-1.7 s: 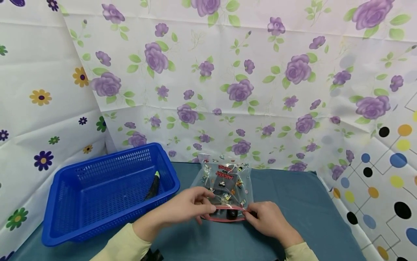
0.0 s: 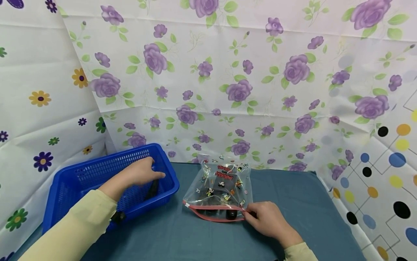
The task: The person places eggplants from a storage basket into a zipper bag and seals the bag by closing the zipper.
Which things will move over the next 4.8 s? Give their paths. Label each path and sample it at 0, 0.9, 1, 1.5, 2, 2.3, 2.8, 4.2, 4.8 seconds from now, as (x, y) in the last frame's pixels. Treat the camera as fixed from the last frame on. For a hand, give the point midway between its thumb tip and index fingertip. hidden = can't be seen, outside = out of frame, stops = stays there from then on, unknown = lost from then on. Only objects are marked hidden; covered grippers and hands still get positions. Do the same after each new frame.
dark eggplant with green stem: (154, 187) (154, 187) (154, 187) (154, 187) (153, 188) (152, 187) (148, 187) (145, 185) (146, 181)
left hand: (158, 167) (159, 174) (159, 177) (159, 183) (157, 189) (157, 188) (154, 189) (150, 183) (149, 179)

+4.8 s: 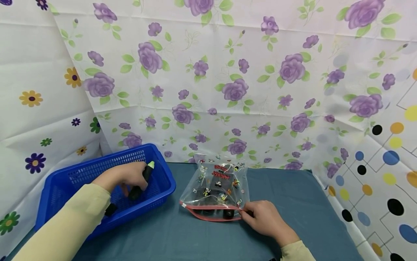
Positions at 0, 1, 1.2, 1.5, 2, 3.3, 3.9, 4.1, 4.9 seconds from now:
dark eggplant with green stem: (142, 181) (160, 174) (165, 175) (171, 178) (183, 186) (203, 214) (203, 225) (202, 228) (200, 231)
left hand: (145, 180) (163, 169) (167, 171) (173, 174) (185, 183) (203, 210) (203, 223) (201, 226) (201, 226)

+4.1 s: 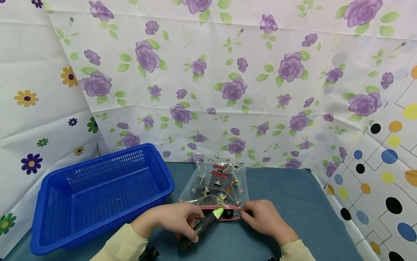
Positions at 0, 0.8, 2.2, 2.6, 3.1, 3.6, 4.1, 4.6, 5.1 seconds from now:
dark eggplant with green stem: (201, 228) (199, 231) (206, 224) (207, 222) (211, 220) (212, 217) (214, 213) (215, 210) (215, 207)
left hand: (200, 226) (200, 226) (204, 226) (207, 224) (205, 225) (207, 228) (207, 231) (211, 227) (210, 224)

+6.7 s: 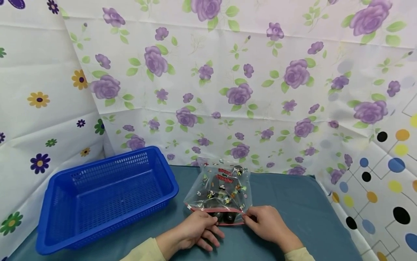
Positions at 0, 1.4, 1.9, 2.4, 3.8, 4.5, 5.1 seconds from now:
left hand: (217, 220) (217, 222) (204, 216) (195, 208) (190, 205) stops

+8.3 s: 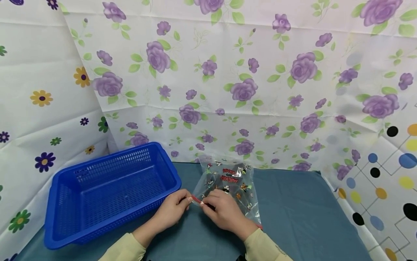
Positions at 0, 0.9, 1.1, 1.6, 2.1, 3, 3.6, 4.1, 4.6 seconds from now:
right hand: (199, 203) (205, 204) (207, 205) (212, 206) (216, 206) (224, 208) (230, 208) (236, 208) (244, 207)

